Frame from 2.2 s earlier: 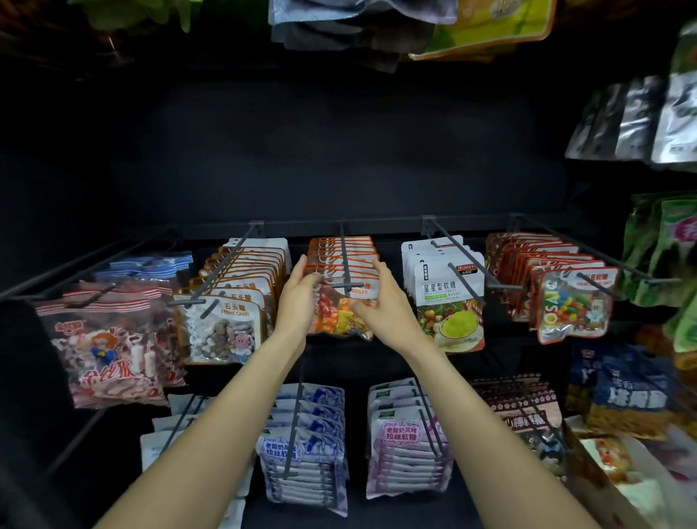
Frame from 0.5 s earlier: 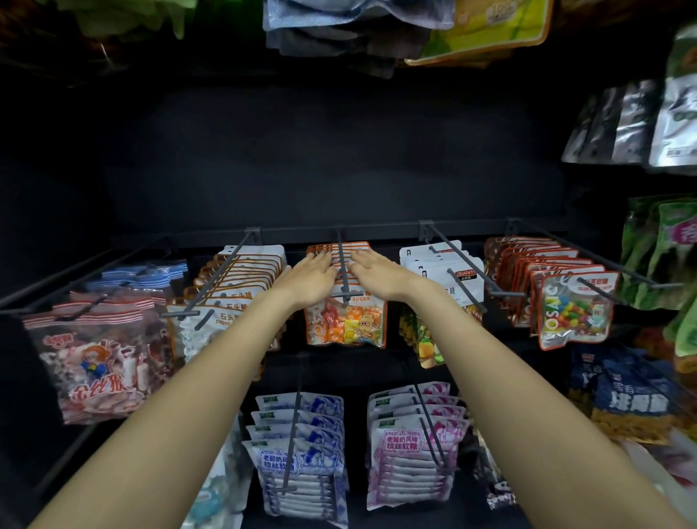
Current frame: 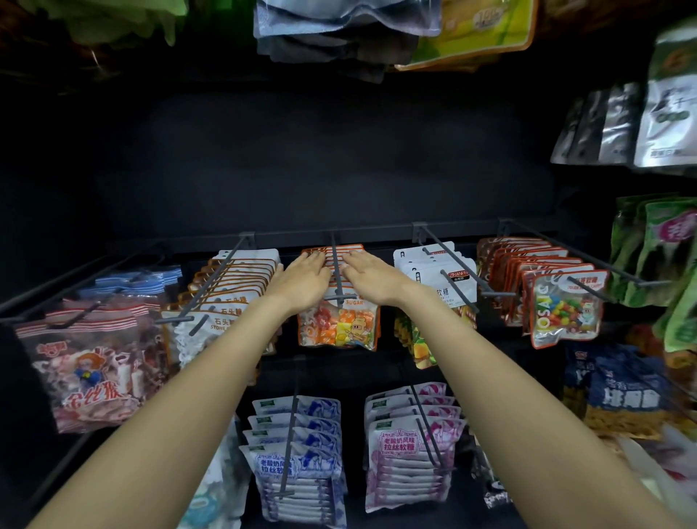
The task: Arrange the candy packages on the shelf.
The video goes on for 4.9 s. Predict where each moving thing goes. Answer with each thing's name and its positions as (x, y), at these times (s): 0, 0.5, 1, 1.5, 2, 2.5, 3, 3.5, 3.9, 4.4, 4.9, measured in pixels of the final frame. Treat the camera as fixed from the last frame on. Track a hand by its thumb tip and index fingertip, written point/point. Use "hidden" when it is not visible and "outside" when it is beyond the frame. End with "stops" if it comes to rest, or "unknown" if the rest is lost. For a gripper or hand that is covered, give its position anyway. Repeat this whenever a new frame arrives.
bunch of white and green star gummy bags: (438, 292) (438, 292) (450, 308) (453, 313) (450, 312) (453, 320) (457, 319) (458, 318) (463, 320) (455, 323) (449, 321)
left hand: (323, 270)/(319, 254) (417, 200)/(433, 183) (427, 283)/(424, 266) (431, 280)/(445, 273) (439, 281)/(449, 277) (435, 256)/(441, 254) (440, 277)/(440, 267) (444, 278)/(447, 278) (436, 241)/(437, 246) (434, 258)/(439, 257) (436, 262)/(437, 260)
right hand: (343, 265)/(342, 254) (494, 191)/(473, 184) (466, 271)/(446, 250) (466, 280)/(455, 281) (455, 269)/(441, 268) (452, 273)/(446, 270) (466, 270)/(453, 270) (467, 270)/(453, 273) (469, 254)/(456, 254) (450, 258)/(438, 258) (458, 260)/(442, 265)

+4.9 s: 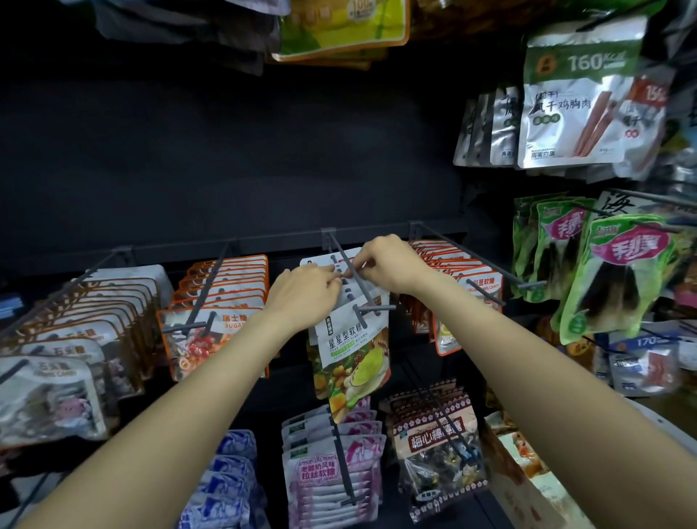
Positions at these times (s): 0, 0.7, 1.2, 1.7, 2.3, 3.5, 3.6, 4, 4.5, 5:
bunch of white and green star gummy bags: (348, 336) (354, 335) (354, 335) (354, 342) (354, 322) stops
bunch of orange-edged jelly bean bags: (460, 292) (460, 292) (460, 292) (460, 292) (460, 292) (461, 294) (464, 294) (467, 298) (466, 298) (471, 304)
left hand: (334, 272)/(340, 269) (321, 265)/(329, 270) (329, 261)/(336, 264) (332, 263)/(339, 269) (333, 218)/(347, 212) (472, 295)/(470, 270) (475, 292)/(475, 274) (464, 296)/(456, 268) (472, 302)/(465, 264) (460, 266)/(450, 252)
right hand: (361, 268)/(345, 274) (351, 252)/(342, 257) (349, 247)/(338, 249) (345, 253)/(338, 256) (409, 200)/(394, 198) (485, 289)/(477, 281) (482, 289)/(483, 287) (483, 284)/(489, 287) (489, 297)/(473, 281) (494, 261)/(469, 269)

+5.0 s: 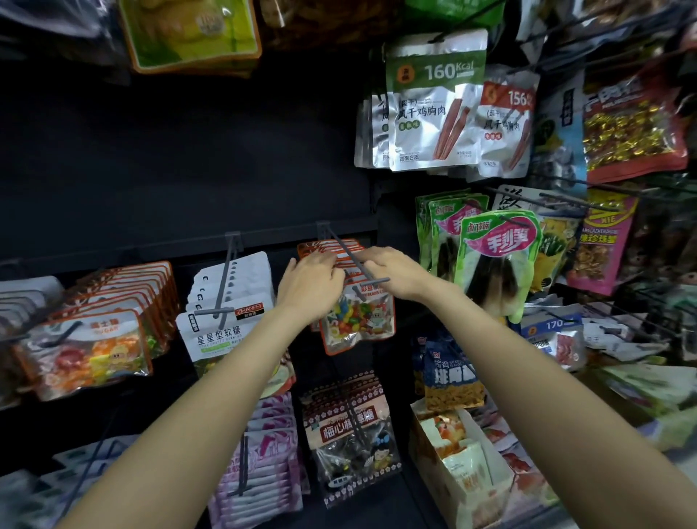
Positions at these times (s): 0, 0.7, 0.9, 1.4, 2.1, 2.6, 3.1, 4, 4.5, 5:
left hand: (336, 265)/(335, 251) (336, 272)/(336, 268) (338, 271)/(336, 265) (329, 265)/(326, 250) (327, 266)/(327, 260) (321, 253)/(321, 243) (321, 260)/(323, 265) (327, 249)/(325, 252) (328, 247)/(322, 244) (324, 249)/(320, 249)
right hand: (362, 259)/(354, 267) (364, 268)/(357, 270) (367, 267)/(357, 270) (342, 255)/(348, 266) (345, 250)/(348, 263) (351, 250)/(344, 247) (353, 249)/(344, 251) (351, 239)/(343, 239) (340, 243)/(336, 252) (332, 249)/(334, 255)

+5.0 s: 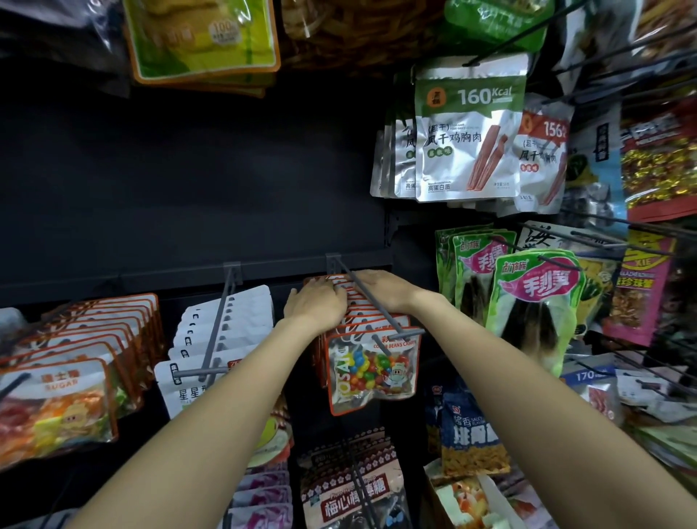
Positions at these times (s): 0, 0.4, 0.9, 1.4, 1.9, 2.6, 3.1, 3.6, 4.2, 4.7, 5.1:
bunch of brown plum lollipop bags: (352, 486) (352, 486) (352, 486) (352, 486) (352, 486) (352, 486) (352, 486) (360, 506) stops
left hand: (335, 286)/(330, 285) (337, 280)/(324, 270) (336, 281)/(330, 276) (350, 306)/(321, 285) (344, 319)/(319, 297) (230, 521)/(248, 485) outside (337, 500)/(328, 459) (332, 481)/(336, 477) (342, 478)/(345, 474) (340, 469)/(340, 454)
right hand: (345, 286)/(346, 292) (348, 291)/(348, 270) (352, 291)/(352, 275) (402, 300)/(402, 289) (398, 307)/(396, 298) (368, 472)/(353, 440) outside/(359, 526) (367, 476)/(360, 450) (371, 497)/(367, 485) (370, 490)/(368, 482) (370, 488)/(369, 480)

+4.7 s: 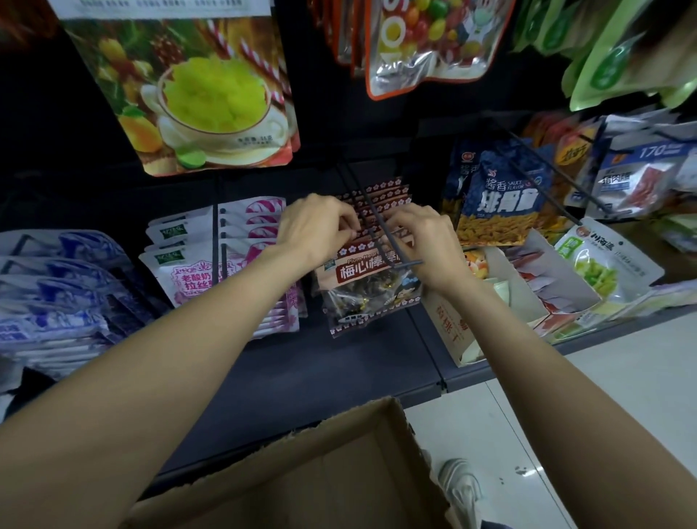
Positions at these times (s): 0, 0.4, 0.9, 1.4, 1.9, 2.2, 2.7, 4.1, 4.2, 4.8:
bunch of pink and white candy bags: (221, 262) (221, 262) (221, 262) (221, 262) (221, 262) (221, 262) (221, 262) (227, 277) (230, 275) (238, 276)
left hand: (355, 222)/(358, 219) (350, 217)/(351, 205) (345, 204)/(341, 195) (343, 185)/(342, 181) (319, 186)/(338, 191) (333, 175)/(349, 173) (136, 295)/(146, 286) (190, 253)/(207, 242) (193, 247)/(207, 235) (209, 205)/(220, 197)
right hand: (386, 237)/(384, 230) (386, 235)/(385, 229) (385, 234)/(384, 227) (384, 233)/(382, 226) (386, 237)/(384, 230) (417, 242)/(403, 219) (309, 288)/(297, 273) (239, 209)/(236, 200) (236, 202)/(234, 197) (243, 199)/(242, 210)

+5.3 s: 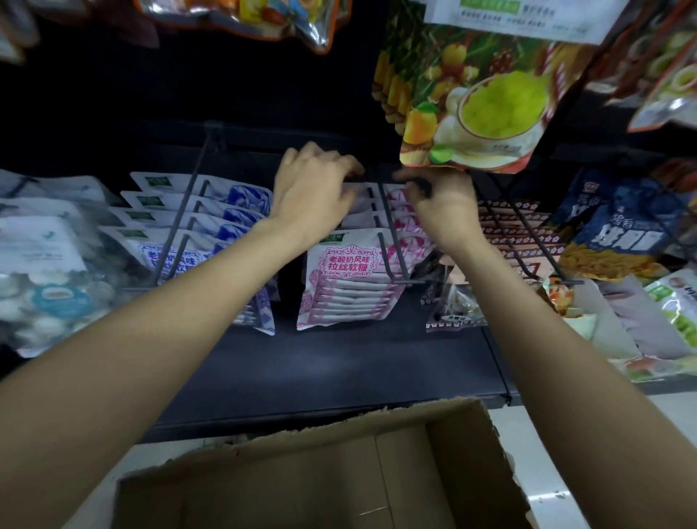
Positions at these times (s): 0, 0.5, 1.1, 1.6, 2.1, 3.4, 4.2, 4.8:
bunch of pink and white candy bags: (359, 256) (357, 240) stops
bunch of blue and white candy bags: (194, 240) (194, 240) (204, 256) (201, 256) (200, 260) (152, 258) stops
bunch of white and teal candy bags: (52, 267) (52, 267) (52, 267) (52, 267) (52, 267) (73, 271) (81, 271) (88, 271)
left hand: (358, 174)/(361, 157) (59, 233)/(82, 214) (175, 230)/(180, 226) (177, 230)/(180, 226) (175, 228)/(180, 226) outside outside outside
right hand: (413, 180)/(397, 174) (263, 264)/(251, 256) (194, 233)/(196, 230) (199, 209)/(196, 205) (210, 186)/(210, 183) (1, 215)/(1, 209) (12, 196)/(3, 193) (44, 168)/(40, 175)

